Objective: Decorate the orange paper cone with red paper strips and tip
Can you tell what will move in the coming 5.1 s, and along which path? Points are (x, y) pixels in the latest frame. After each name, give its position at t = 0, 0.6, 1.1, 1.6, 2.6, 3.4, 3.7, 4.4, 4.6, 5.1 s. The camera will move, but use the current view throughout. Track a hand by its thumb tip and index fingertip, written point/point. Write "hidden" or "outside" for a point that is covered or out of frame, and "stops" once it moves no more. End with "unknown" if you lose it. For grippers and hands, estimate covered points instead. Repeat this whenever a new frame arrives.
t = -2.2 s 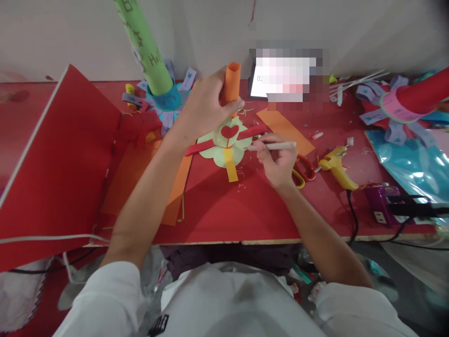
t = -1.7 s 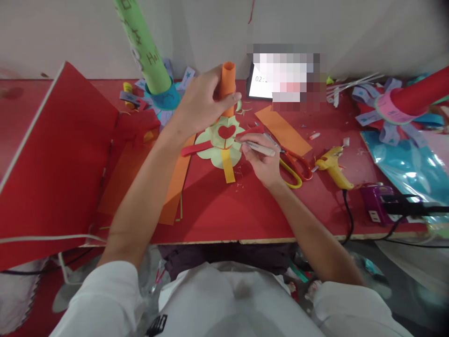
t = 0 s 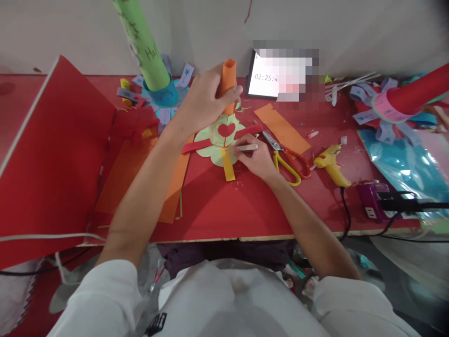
white marker pen: (245, 148) (247, 147) (247, 151) (253, 150) (250, 159) (250, 162) (249, 163) (249, 167) (256, 160) (278, 150)
right hand: (233, 151)/(236, 150) (236, 151)/(240, 151) (236, 157)/(239, 156) (240, 156)/(244, 156) (237, 166)/(241, 165) (238, 169)/(241, 169) (238, 170)/(240, 169) (238, 173)/(240, 173) (242, 163)/(245, 165) (269, 149)/(267, 152)

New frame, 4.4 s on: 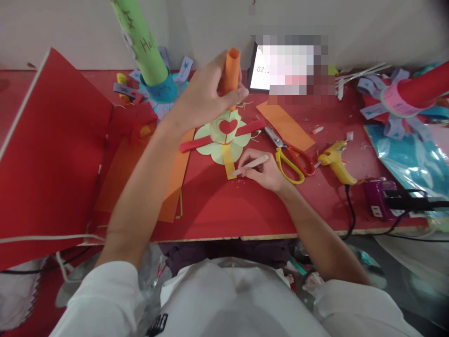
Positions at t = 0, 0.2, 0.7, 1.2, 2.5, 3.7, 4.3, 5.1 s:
orange paper cone on green flower base with strips: (228, 115) (228, 115) (224, 114) (225, 116) (231, 127) stops
white marker pen: (251, 165) (258, 158) (281, 148) (278, 147) (252, 150) (251, 158) (256, 165) (258, 167)
right hand: (239, 172)/(241, 172) (244, 161)/(247, 163) (272, 146)/(269, 150) (268, 145)/(267, 149) (240, 154)/(244, 156) (242, 163)/(243, 164) (245, 167)/(245, 167) (246, 170)/(248, 173)

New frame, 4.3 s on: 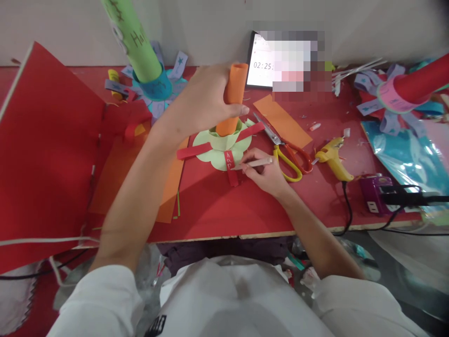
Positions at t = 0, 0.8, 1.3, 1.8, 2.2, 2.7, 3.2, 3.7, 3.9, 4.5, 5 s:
orange paper cone on green flower base with strips: (227, 124) (227, 124) (227, 125) (228, 124) (225, 112) (227, 124) stops
white marker pen: (253, 163) (256, 165) (255, 167) (258, 169) (274, 159) (262, 157) (251, 155) (246, 151) (246, 151) (248, 152) (252, 154)
left hand: (243, 111)/(234, 102) (243, 112)/(234, 102) (244, 111)/(235, 102) (238, 117)/(246, 95) (231, 90)/(232, 75) (236, 105)/(229, 97) (240, 105)/(226, 104) (242, 101)/(233, 104) stops
right hand: (242, 165)/(242, 165) (243, 168)/(245, 171) (244, 170)/(245, 172) (244, 170)/(248, 173) (264, 156)/(262, 160) (248, 155)/(243, 155) (239, 155)/(240, 155) (235, 153)/(237, 153) (234, 154)/(237, 154) (237, 154)/(240, 155) (241, 156)/(242, 157)

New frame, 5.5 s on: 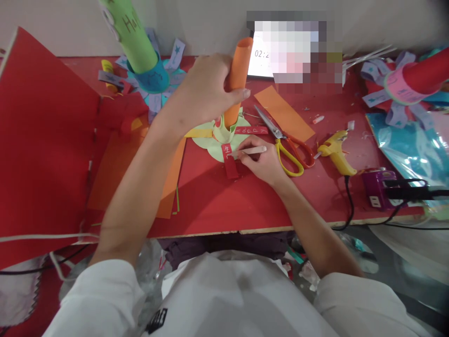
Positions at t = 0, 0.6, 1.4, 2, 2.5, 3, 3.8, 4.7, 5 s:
white marker pen: (250, 151) (251, 151) (251, 158) (252, 156) (254, 157) (254, 164) (260, 160) (252, 167) (252, 167)
left hand: (244, 95)/(233, 98) (243, 95)/(230, 96) (242, 95)/(226, 92) (242, 96)/(227, 93) (242, 95)/(227, 93) (246, 94)/(229, 96) (224, 178)/(227, 175) (217, 176)/(227, 177) (219, 176)/(226, 177)
right hand: (239, 154)/(241, 154) (241, 157)/(243, 156) (238, 162)/(240, 161) (243, 160)/(244, 160) (243, 162)/(244, 162) (241, 167)/(243, 167) (247, 160)/(250, 163) (240, 169)/(242, 169) (239, 171)/(242, 170)

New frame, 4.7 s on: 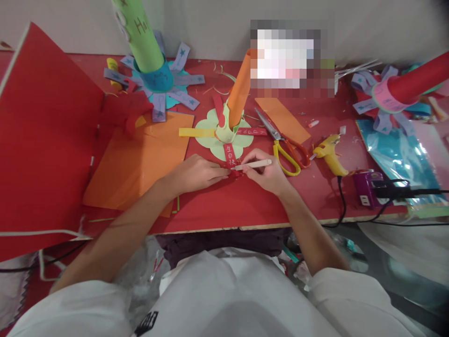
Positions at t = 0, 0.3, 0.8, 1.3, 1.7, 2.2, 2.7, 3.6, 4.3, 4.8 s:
orange paper cone on green flower base with strips: (232, 116) (232, 116) (232, 116) (232, 116) (232, 116) (232, 116) (235, 114) (232, 121) (234, 112) (244, 88)
white marker pen: (253, 165) (253, 165) (255, 164) (255, 165) (257, 166) (272, 155) (280, 149) (290, 148) stops
left hand: (220, 173)/(229, 175) (221, 173)/(228, 175) (222, 173)/(227, 175) (223, 174)/(227, 175) (223, 174)/(229, 175) (215, 149)/(215, 151) (251, 90)/(245, 90) (254, 108)/(238, 101) (263, 93)/(249, 74) (263, 79)/(256, 61)
right hand: (241, 167)/(244, 167) (241, 168)/(244, 168) (243, 167)/(246, 168) (242, 169)/(245, 170) (246, 169)/(248, 170) (260, 152)/(260, 155) (270, 145)/(272, 149) (280, 142)/(280, 148) stops

